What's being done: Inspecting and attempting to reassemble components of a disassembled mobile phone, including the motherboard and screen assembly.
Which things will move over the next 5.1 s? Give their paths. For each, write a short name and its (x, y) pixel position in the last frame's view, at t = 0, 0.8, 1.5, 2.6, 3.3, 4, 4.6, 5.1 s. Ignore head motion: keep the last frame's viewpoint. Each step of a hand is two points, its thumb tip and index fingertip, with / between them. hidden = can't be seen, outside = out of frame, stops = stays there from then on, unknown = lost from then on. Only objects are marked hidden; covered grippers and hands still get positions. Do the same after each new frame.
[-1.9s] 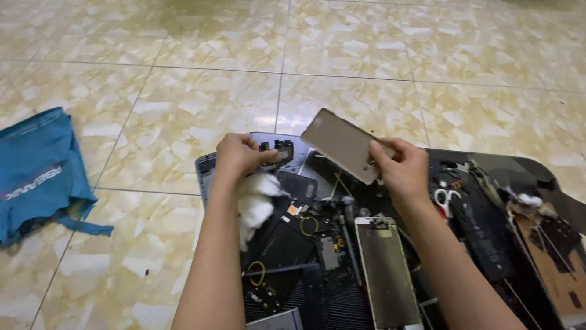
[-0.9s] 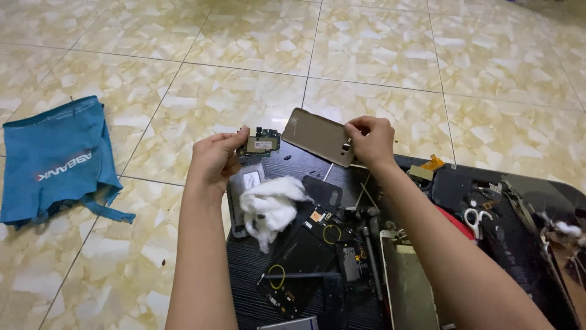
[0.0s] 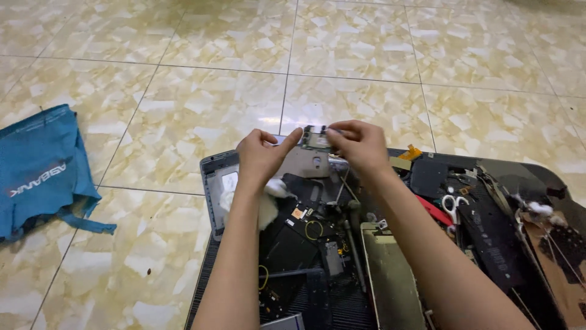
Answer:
phone motherboard: (317, 138) (364, 169) (386, 203) (445, 254) (442, 249) (440, 255) (444, 256) (452, 255)
left hand: (300, 130)/(276, 144) (241, 120)/(268, 131) (272, 192)/(263, 179) (421, 242)/(403, 229) (418, 239)/(404, 230) (416, 244)/(404, 245) (418, 249)/(410, 237) (421, 246)/(411, 235)
right hand: (326, 133)/(331, 127) (372, 165)/(376, 158) (395, 204)/(400, 194) (478, 272)/(461, 241) (467, 282)/(457, 236) (467, 237)/(459, 269) (477, 241)/(462, 263) (495, 237)/(477, 268)

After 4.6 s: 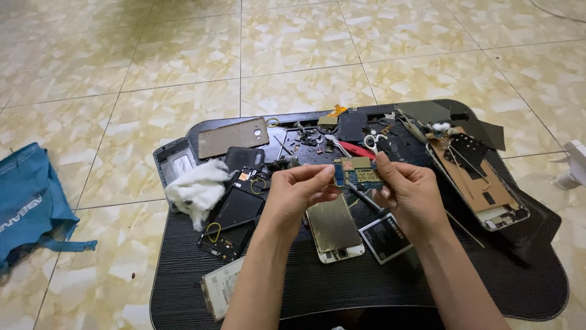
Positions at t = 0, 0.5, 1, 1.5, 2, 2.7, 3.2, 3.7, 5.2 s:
phone motherboard: (357, 173) (362, 171) (363, 171) (363, 172) (350, 174) (352, 182) (344, 165) (357, 168) (353, 194)
left hand: (332, 169)/(332, 167) (334, 167)/(334, 167) (334, 169)/(334, 170) (338, 168)/(337, 166) (337, 172)/(336, 172) (340, 183)/(338, 178) (336, 169)/(329, 167) (333, 168)/(334, 170) (322, 161)/(340, 162)
right hand: (378, 154)/(372, 176) (389, 147)/(382, 176) (390, 146)/(385, 180) (388, 152)/(378, 177) (376, 172)/(364, 171) (379, 187)/(369, 185) (353, 176)/(345, 183) (360, 173)/(356, 184) (358, 187)/(355, 171)

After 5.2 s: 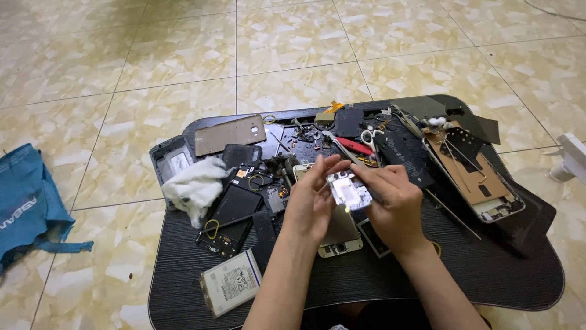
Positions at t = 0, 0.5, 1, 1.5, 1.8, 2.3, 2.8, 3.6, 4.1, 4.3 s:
phone motherboard: (349, 191) (356, 194) (350, 199) (351, 182) (372, 169) stops
left hand: (319, 158)/(336, 159) (328, 166)/(333, 156) (343, 173)/(329, 160) (335, 160)/(320, 150) (332, 157)/(325, 137) (355, 169)/(350, 155) (343, 170)/(346, 160) (344, 171)/(345, 159) stops
right hand: (354, 184)/(351, 168) (361, 179)/(355, 167) (362, 184)/(349, 172) (353, 178)/(357, 156) (374, 159)/(376, 146) (376, 151)/(371, 145) (371, 157)/(366, 152) (370, 156)/(368, 151) stops

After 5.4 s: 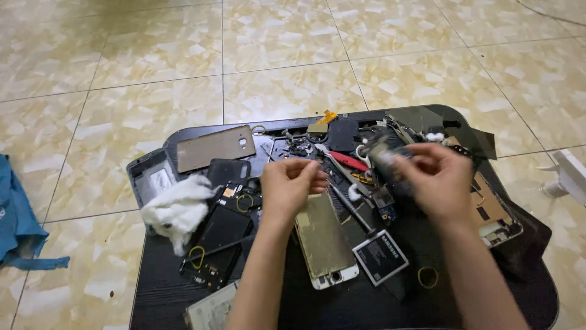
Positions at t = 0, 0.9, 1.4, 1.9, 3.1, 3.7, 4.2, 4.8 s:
phone motherboard: (386, 158) (422, 112) (417, 127) (415, 137) stops
grey phone frame with white label: (153, 178) (153, 178) (153, 178) (153, 178) (131, 181) (136, 182) (163, 185) (184, 178)
left hand: (311, 163)/(313, 165) (323, 149)/(331, 148) (326, 151)/(330, 151) (291, 151)/(280, 146) (121, 189)/(122, 197) (117, 183)/(122, 189) (139, 190)/(148, 195) (153, 189)/(169, 173)
right hand: (396, 160)/(405, 149) (431, 116)/(431, 107) (430, 127)/(432, 123) (430, 110)/(434, 108) (331, 175)/(334, 173) (342, 178)/(346, 176) (305, 199)/(307, 195) (369, 199)/(373, 196)

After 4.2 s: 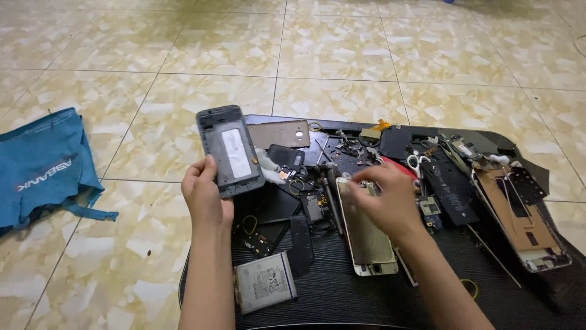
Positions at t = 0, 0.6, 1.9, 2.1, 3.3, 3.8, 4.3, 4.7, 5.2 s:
grey phone frame with white label: (230, 150) (252, 146) (262, 177) stops
white phone screen assembly: (368, 229) (368, 229) (358, 214) (360, 212) (333, 185) (340, 188) (333, 188) (313, 183) (321, 184)
thin reflective screen backing sheet: (368, 231) (368, 231) (358, 208) (359, 207) (334, 183) (341, 184) (334, 187) (314, 181) (322, 182)
left hand: (206, 152)/(211, 159) (220, 152)/(233, 142) (246, 166)/(241, 165) (249, 164)/(236, 160) (293, 141)/(347, 156) (304, 141)/(352, 161) (288, 144)/(346, 159) (264, 144)/(329, 151) (271, 142)/(334, 149)
right hand: (349, 187)/(351, 184) (404, 201)/(408, 198) (339, 223)/(376, 219) (341, 217)/(372, 217) (352, 213)/(365, 191) (345, 221)/(358, 198) (391, 190)/(396, 188) (384, 186)/(390, 188) (384, 174)/(392, 175)

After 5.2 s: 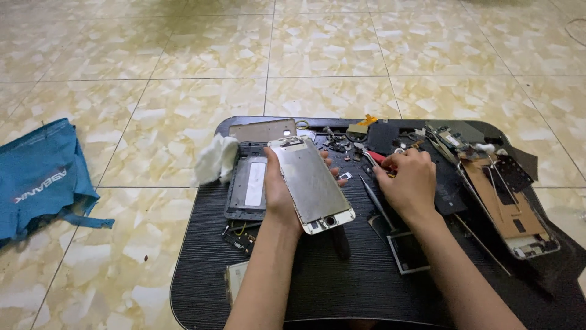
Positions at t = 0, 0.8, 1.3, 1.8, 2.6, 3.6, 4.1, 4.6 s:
white phone screen assembly: (310, 183) (314, 183) (304, 173) (305, 178) (306, 181) (310, 185) (313, 187) (318, 191)
thin reflective screen backing sheet: (310, 182) (314, 181) (304, 173) (302, 177) (304, 178) (310, 180) (315, 181) (342, 159)
thin metal pry tool: hidden hidden (368, 181) (355, 196) (352, 198) (345, 205) (344, 202) (380, 173)
left hand: (257, 144)/(322, 147) (265, 146)/(326, 145) (252, 146)/(310, 137) (257, 151)/(302, 154) (257, 150)/(299, 158) (267, 146)/(307, 159) (270, 146)/(307, 158) (277, 146)/(320, 158)
right hand: (377, 169)/(385, 170) (403, 137)/(407, 142) (368, 195)/(366, 178) (365, 206)/(359, 196) (367, 207)/(360, 199) (358, 215)/(352, 204) (362, 207)/(355, 200) (384, 183)/(384, 179)

